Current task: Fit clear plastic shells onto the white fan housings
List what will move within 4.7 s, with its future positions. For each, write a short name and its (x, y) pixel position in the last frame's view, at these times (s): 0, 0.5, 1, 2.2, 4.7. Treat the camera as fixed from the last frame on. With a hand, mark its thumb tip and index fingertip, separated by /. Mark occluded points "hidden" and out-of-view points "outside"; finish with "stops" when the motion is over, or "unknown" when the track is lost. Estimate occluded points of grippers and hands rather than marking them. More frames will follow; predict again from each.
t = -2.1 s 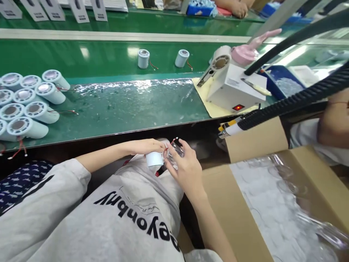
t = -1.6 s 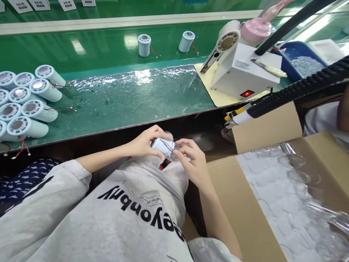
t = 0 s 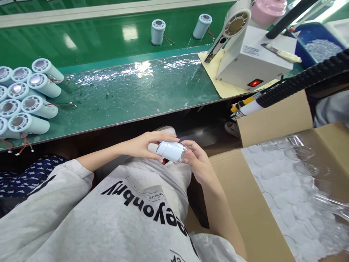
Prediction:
white cylindrical fan housing: (170, 151) (171, 152) (171, 153) (171, 152) (143, 34)
white cylindrical fan housing: (40, 107) (40, 107) (40, 107) (40, 107) (121, 124)
clear plastic shell: (179, 154) (179, 153) (179, 156) (179, 155) (143, 37)
left hand: (164, 164)/(182, 142) (164, 163)/(182, 142) (164, 163)/(182, 139) (166, 164)/(179, 142) (121, 105)/(130, 123)
right hand: (185, 149)/(180, 145) (186, 139)/(176, 150) (189, 142)/(177, 152) (191, 153)/(172, 151) (179, 158)/(175, 145)

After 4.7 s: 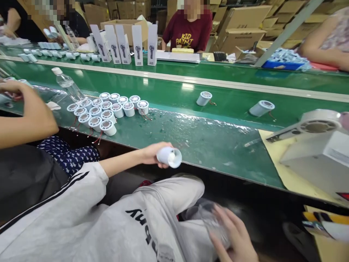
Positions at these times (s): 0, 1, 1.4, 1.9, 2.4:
white cylindrical fan housing: (169, 156) (205, 201) (206, 209) (207, 211) (206, 212)
clear plastic shell: (214, 222) (215, 214) (212, 218) stops
left hand: (176, 142)/(173, 157) (201, 213)/(215, 195) (196, 222)/(224, 205) (197, 221)/(224, 209) (196, 222)/(222, 211)
right hand: (213, 226)/(211, 207) (204, 218)/(211, 208) (208, 225)/(215, 211) (222, 224)/(218, 210) (229, 215)/(212, 212)

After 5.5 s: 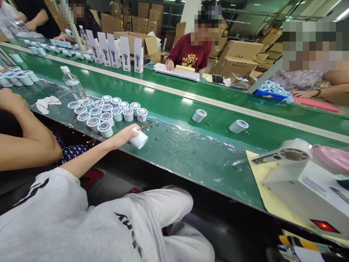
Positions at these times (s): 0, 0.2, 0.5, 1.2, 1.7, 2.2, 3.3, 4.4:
white cylindrical fan housing: (138, 138) (168, 174) (178, 208) (185, 199) (199, 209) (212, 222) (217, 238) (222, 231)
clear plastic shell: hidden hidden (191, 215) (192, 215) (201, 227) (218, 235) (218, 248) outside
left hand: (142, 135)/(140, 136) (171, 163)/(170, 170) (185, 206)/(183, 210) (184, 209)/(184, 213) (194, 222)/(203, 210) (196, 229)/(214, 215) (193, 245)/(224, 235) (192, 232)/(213, 215)

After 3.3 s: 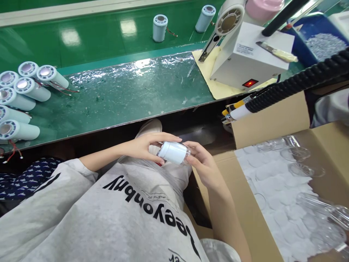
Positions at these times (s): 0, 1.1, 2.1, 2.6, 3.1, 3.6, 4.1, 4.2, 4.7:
white cylindrical fan housing: (173, 152) (167, 147) (163, 137) (162, 135) (163, 143) (166, 151) (165, 145) (166, 146) (165, 149)
clear plastic shell: (183, 154) (194, 156) (335, 199) hidden hidden hidden hidden hidden hidden
left hand: (165, 166)/(183, 143) (159, 160)/(171, 136) (168, 126)/(168, 129) (164, 125)/(163, 128) (171, 130)/(167, 137) (174, 147)/(173, 147) (174, 150)/(173, 144) (174, 152)/(173, 145) (174, 145)/(171, 146)
right hand: (184, 155)/(181, 146) (203, 160)/(199, 152) (340, 173)/(327, 173) unknown

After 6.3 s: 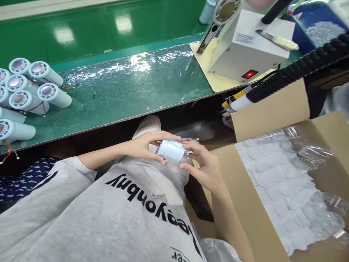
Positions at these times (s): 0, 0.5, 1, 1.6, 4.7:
white cylindrical fan housing: (171, 151) (171, 152) (171, 153) (172, 152) (159, 26)
white cylindrical fan housing: (55, 95) (55, 95) (55, 95) (55, 95) (89, 99)
clear plastic shell: (182, 154) (181, 154) (180, 155) (180, 154) (158, 29)
left hand: (165, 166)/(183, 141) (164, 168)/(185, 143) (164, 167)/(184, 144) (165, 165)/(183, 144) (96, 109)/(95, 94)
right hand: (177, 164)/(181, 147) (183, 159)/(182, 146) (189, 146)/(178, 150) (186, 144)/(174, 157) (187, 139)/(177, 132)

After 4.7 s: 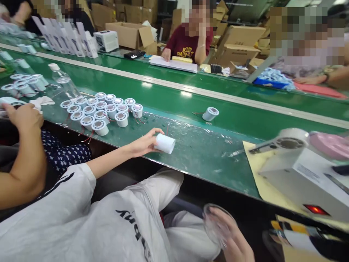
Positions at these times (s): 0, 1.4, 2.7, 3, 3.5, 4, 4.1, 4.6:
white cylindrical fan housing: (165, 143) (206, 211) (267, 236) (248, 239) (236, 247) (231, 244) (230, 244) (223, 241)
clear plastic shell: (219, 226) (211, 224) (256, 246) (242, 248) (229, 253) (223, 249) (223, 249) (218, 246)
left hand: (157, 145)/(161, 135) (194, 219)/(207, 201) (255, 236)/(255, 219) (216, 233)/(240, 222) (203, 243)/(237, 239) (199, 242)/(234, 238) stops
right hand: (217, 226)/(207, 208) (198, 225)/(202, 213) (253, 243)/(255, 233) (227, 244)/(238, 236) (224, 261)/(230, 240) (240, 257)/(223, 235) (243, 254)/(219, 234) (229, 227)/(199, 228)

